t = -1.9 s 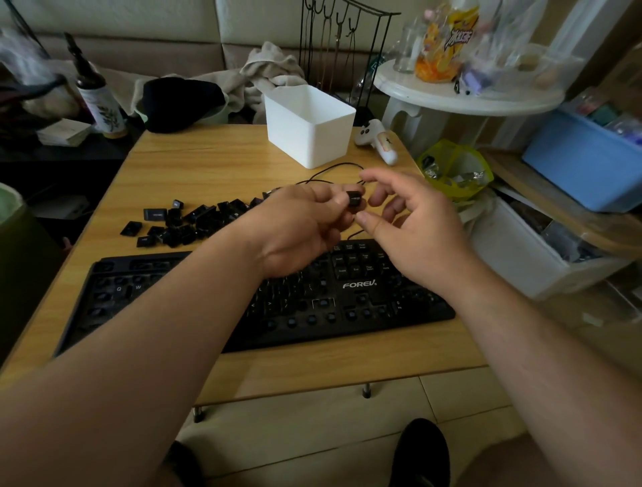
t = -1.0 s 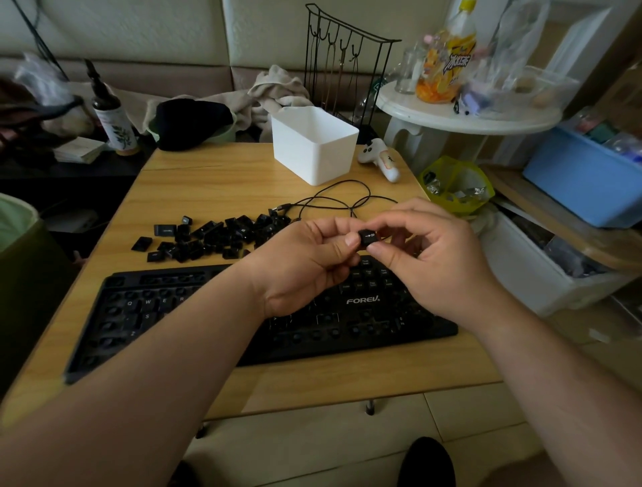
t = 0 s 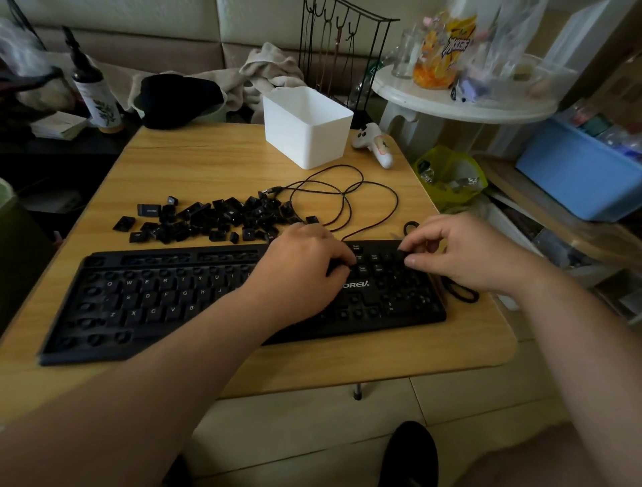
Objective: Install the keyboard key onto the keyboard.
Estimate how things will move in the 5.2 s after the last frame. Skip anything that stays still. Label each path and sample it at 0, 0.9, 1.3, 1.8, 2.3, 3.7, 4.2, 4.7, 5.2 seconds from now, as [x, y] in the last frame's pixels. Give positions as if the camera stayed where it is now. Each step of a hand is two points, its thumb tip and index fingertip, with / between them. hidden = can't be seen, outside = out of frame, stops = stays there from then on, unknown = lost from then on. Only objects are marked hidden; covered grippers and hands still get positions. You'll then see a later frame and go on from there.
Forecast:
small black keycap: [401, 255] [392, 267] [390, 267] hidden hidden hidden hidden hidden hidden
small black keycap: hidden hidden hidden hidden [271, 235] [336, 241] [357, 236] [395, 249] [386, 290]
left hand: [345, 263]/[356, 256] [377, 304]/[384, 274] [377, 305]/[383, 276] [380, 295]/[379, 274] [262, 232]/[279, 222] [334, 254]/[340, 227] [348, 251]/[338, 202] [359, 261]/[364, 226] [372, 313]/[383, 287]
right hand: [404, 261]/[396, 251] [394, 265]/[386, 260] [394, 262]/[386, 264] [395, 252]/[394, 253] [381, 252]/[392, 255] [346, 248]/[337, 219] [360, 245]/[352, 219] [393, 259]/[386, 241] [386, 297]/[382, 282]

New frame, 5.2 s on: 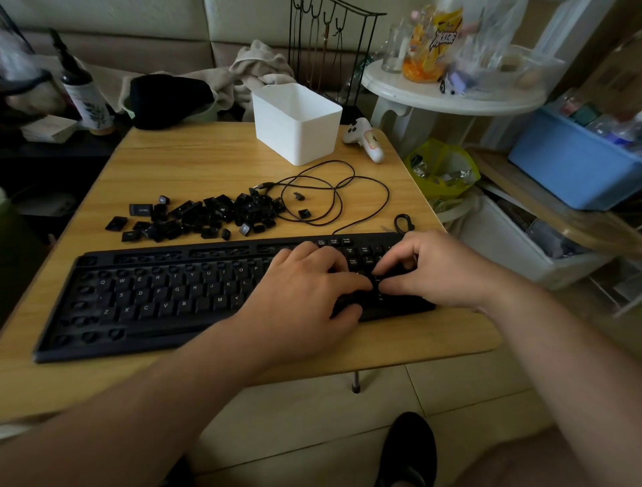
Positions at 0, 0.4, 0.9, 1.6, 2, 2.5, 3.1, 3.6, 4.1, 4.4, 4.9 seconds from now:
left hand: [362, 303]/[373, 278] [366, 316]/[375, 280] [366, 321]/[376, 285] [350, 329]/[369, 299] [353, 329]/[372, 284] [362, 335]/[370, 287] [361, 335]/[377, 288] [361, 334]/[383, 291] [377, 357]/[382, 288] [376, 358]/[381, 288] [374, 359]/[379, 292]
right hand: [376, 288]/[372, 273] [378, 280]/[374, 279] [375, 274]/[370, 277] [375, 275]/[372, 283] [372, 273]/[372, 279] [371, 283]/[368, 279] [372, 283]/[366, 276] [379, 271]/[371, 267] [376, 282]/[368, 271] [369, 288]/[375, 284] [379, 266]/[383, 268]

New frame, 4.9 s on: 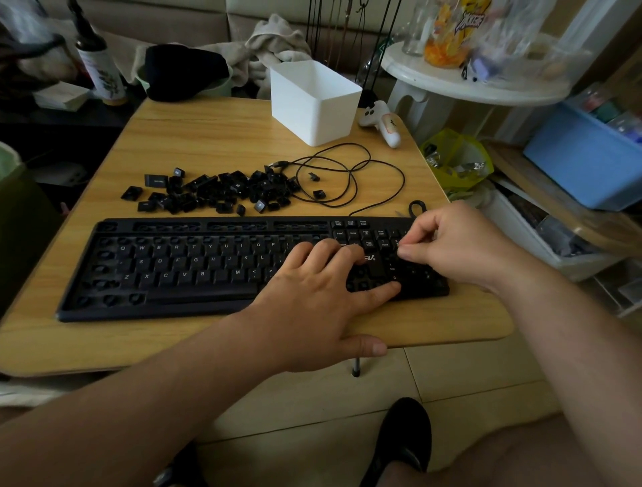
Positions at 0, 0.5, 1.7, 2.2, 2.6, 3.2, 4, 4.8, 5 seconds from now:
small black keycap: hidden hidden [350, 204] [351, 204] [353, 212] [360, 200] [356, 212] [357, 233] [359, 238]
left hand: [387, 338]/[394, 275] [302, 206]/[308, 197] [346, 214]/[353, 209] [342, 202]/[359, 206] [343, 202]/[364, 215] [350, 217]/[370, 226] [348, 214]/[365, 214] [347, 240]/[368, 239] [346, 245]/[370, 242]
right hand: [394, 249]/[398, 251] [381, 253]/[398, 254] [344, 215]/[342, 190] [347, 220]/[352, 183] [352, 222]/[351, 190] [352, 216]/[364, 189] [354, 226]/[349, 189] [355, 245]/[355, 221] [357, 252]/[361, 224]

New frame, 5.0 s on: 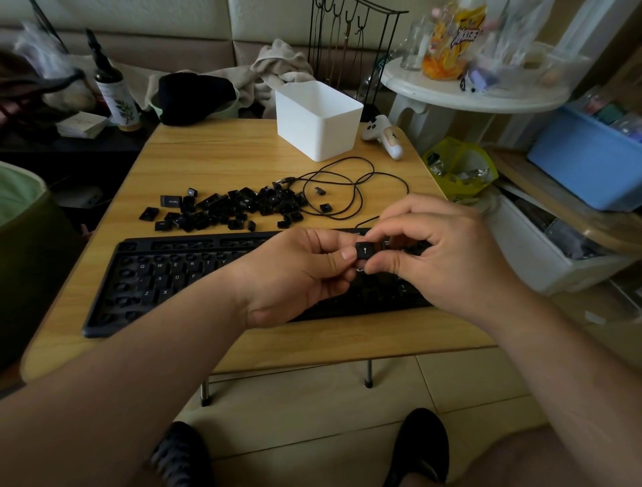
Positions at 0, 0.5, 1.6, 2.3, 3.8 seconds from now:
small black keycap: [365, 250] [368, 251] [368, 286] [357, 292] hidden
left hand: [353, 257]/[376, 254] [353, 263]/[375, 250] [320, 273]/[325, 263] [341, 317]/[352, 290] [259, 216]/[264, 202]
right hand: [364, 264]/[367, 237] [373, 258]/[365, 234] [365, 291]/[356, 273] [353, 291]/[354, 290] [348, 284]/[369, 281]

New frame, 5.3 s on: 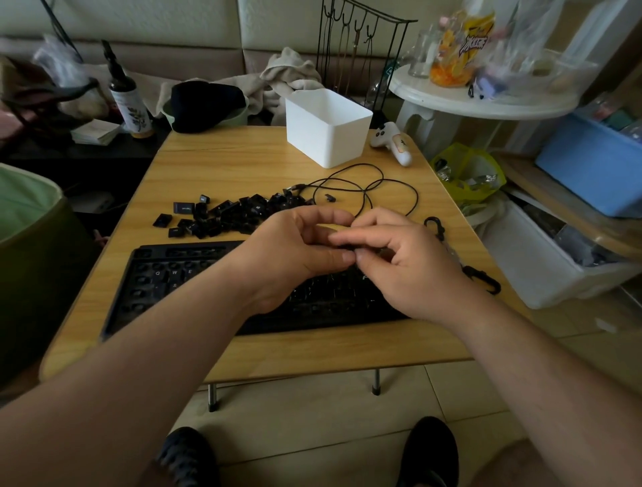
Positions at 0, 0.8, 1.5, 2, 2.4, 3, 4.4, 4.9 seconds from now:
small black keycap: [351, 248] [290, 251] [279, 235] [262, 244] hidden hidden hidden hidden
small black keycap: hidden hidden hidden hidden hidden hidden [315, 196] [322, 253]
left hand: [347, 262]/[350, 226] [278, 254]/[286, 240] [230, 255]/[257, 239] [234, 260]/[262, 239] [236, 263]/[265, 239] [235, 215]/[239, 212] [307, 186]/[323, 208] [324, 234]/[309, 268]
right hand: [355, 252]/[330, 235] [294, 256]/[286, 246] [278, 238]/[278, 235] [267, 248]/[263, 247] [271, 242]/[265, 247] [310, 218]/[309, 222] [305, 210]/[313, 186] [324, 265]/[317, 242]

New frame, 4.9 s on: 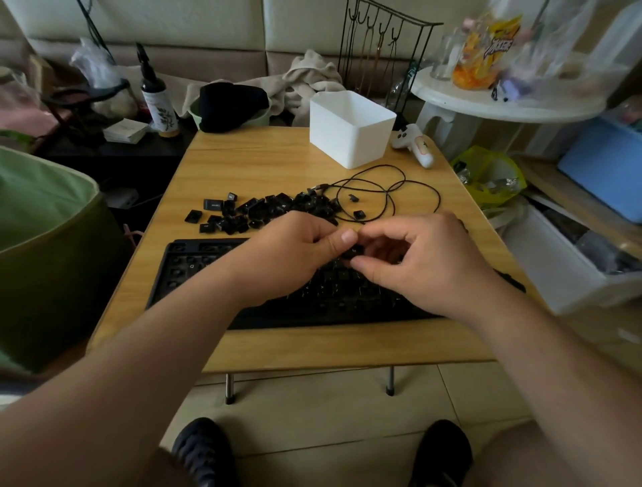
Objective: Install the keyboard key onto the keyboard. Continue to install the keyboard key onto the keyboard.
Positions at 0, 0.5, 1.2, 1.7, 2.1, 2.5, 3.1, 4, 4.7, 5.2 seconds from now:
small black keycap: [353, 251] [215, 292] [199, 308] [198, 311] [197, 306] [199, 304] [202, 303] [201, 310] hidden hidden
wider black keycap: [207, 228] [207, 228] [207, 228] [207, 228] [207, 228] [207, 228] [207, 228] [207, 228] [191, 240] [177, 251]
left hand: [357, 233]/[338, 266] [168, 288]/[173, 281] [170, 318]/[193, 303] [176, 312]/[196, 311] [188, 318]/[194, 301] [188, 323]/[196, 295] [187, 323]/[195, 298] [187, 326]/[196, 304] [208, 224]/[197, 228] [159, 270]/[148, 283]
right hand: [355, 263]/[349, 241] [203, 299]/[210, 285] [199, 306]/[205, 312] [205, 304]/[200, 311] [192, 301]/[197, 293] [201, 300]/[205, 294] [200, 305]/[213, 307] [200, 302]/[206, 317] [215, 270]/[217, 276] [163, 269]/[168, 238]

